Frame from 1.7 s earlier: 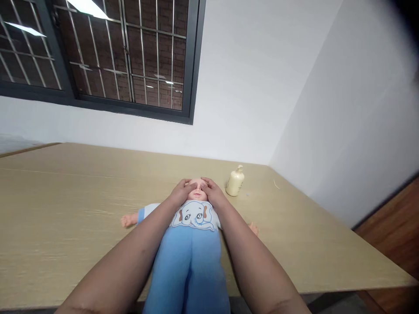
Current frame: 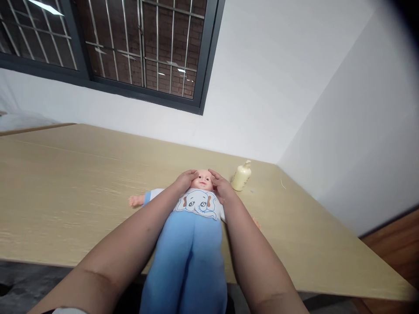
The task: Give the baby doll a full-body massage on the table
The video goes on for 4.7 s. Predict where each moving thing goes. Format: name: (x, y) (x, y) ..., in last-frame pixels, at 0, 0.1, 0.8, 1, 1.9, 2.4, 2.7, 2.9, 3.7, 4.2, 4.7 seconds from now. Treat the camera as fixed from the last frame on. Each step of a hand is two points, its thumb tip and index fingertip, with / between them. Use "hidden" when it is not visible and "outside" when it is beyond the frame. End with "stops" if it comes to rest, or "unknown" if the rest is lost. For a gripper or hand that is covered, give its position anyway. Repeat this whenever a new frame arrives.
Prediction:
left hand: (202, 174)/(201, 175) (201, 172)/(201, 174) (201, 173)/(201, 174) (201, 173)/(200, 173) (202, 175)/(199, 172) (202, 174)/(199, 173) (200, 174)/(202, 173) (204, 182)/(203, 171) (203, 184)/(200, 168) (202, 184)/(199, 167) (199, 178)/(199, 168)
right hand: (210, 177)/(210, 170) (209, 178)/(209, 170) (208, 176)/(209, 170) (208, 178)/(209, 170) (207, 177)/(208, 169) (208, 175)/(208, 170) (209, 178)/(209, 170) (205, 184)/(209, 170) (202, 186)/(210, 169) (203, 184)/(209, 169) (206, 184)/(209, 169)

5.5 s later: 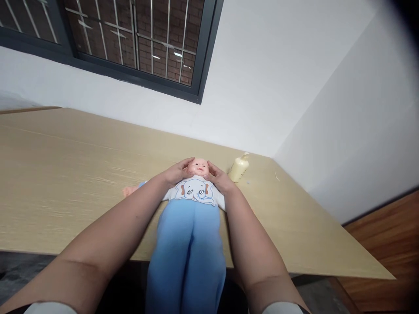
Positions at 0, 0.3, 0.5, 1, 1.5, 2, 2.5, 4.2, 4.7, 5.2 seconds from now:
baby doll in blue and white outfit: (193, 215) (193, 215) (194, 215) (193, 216) (193, 216) (192, 216) (192, 216) (190, 203) (194, 209) (194, 209)
right hand: (203, 176)/(205, 161) (204, 172)/(208, 161) (199, 178)/(206, 161) (206, 171)/(206, 162) (201, 177)/(203, 163) (199, 176)/(203, 163) (207, 171)/(205, 163) (214, 158)/(209, 162) (256, 146)/(246, 147) (251, 149)/(242, 151)

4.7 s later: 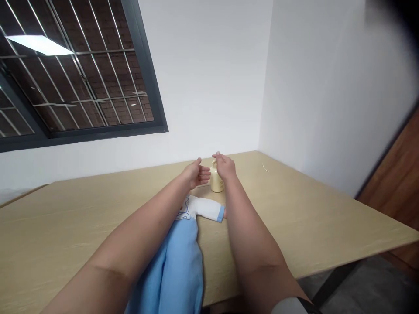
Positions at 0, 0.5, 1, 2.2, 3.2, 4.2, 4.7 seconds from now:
left hand: (200, 158)/(207, 168) (202, 158)/(214, 165) (162, 167)/(175, 166) (131, 166)/(151, 164) (136, 166)/(158, 163) (126, 165)/(148, 163) (131, 165)/(155, 162)
right hand: (218, 152)/(212, 157) (217, 157)/(213, 161) (166, 178)/(170, 166) (124, 213)/(131, 183) (136, 201)/(139, 178) (128, 208)/(138, 186) (129, 214)/(139, 178)

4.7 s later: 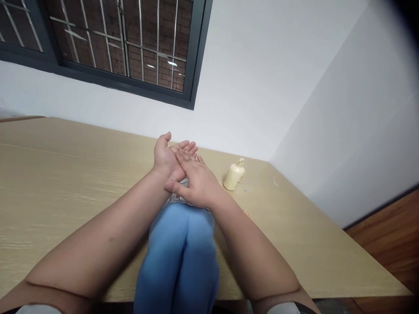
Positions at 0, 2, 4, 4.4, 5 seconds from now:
baby doll in blue and white outfit: (183, 223) (187, 226) (179, 231) (183, 226) (182, 228)
right hand: (163, 186)/(175, 150) (185, 208)/(187, 184) (166, 225)/(172, 189) (195, 207)/(195, 181) (194, 211)/(192, 182)

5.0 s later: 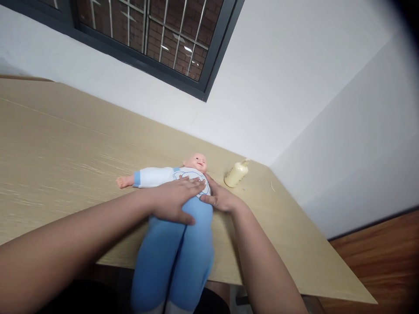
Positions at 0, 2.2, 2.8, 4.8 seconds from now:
left hand: (195, 224)/(207, 186) (197, 220)/(209, 188) (188, 203)/(190, 166) (161, 190)/(165, 175)

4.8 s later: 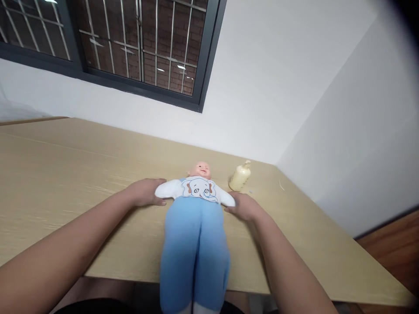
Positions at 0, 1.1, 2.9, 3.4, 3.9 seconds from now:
left hand: (167, 202)/(170, 188) (151, 180)/(149, 179) (153, 180)/(147, 182) (145, 183)/(150, 176) (151, 180)/(148, 180)
right hand: (228, 210)/(225, 202) (241, 202)/(243, 200) (244, 195)/(247, 199) (251, 200)/(246, 195) (244, 194)/(247, 199)

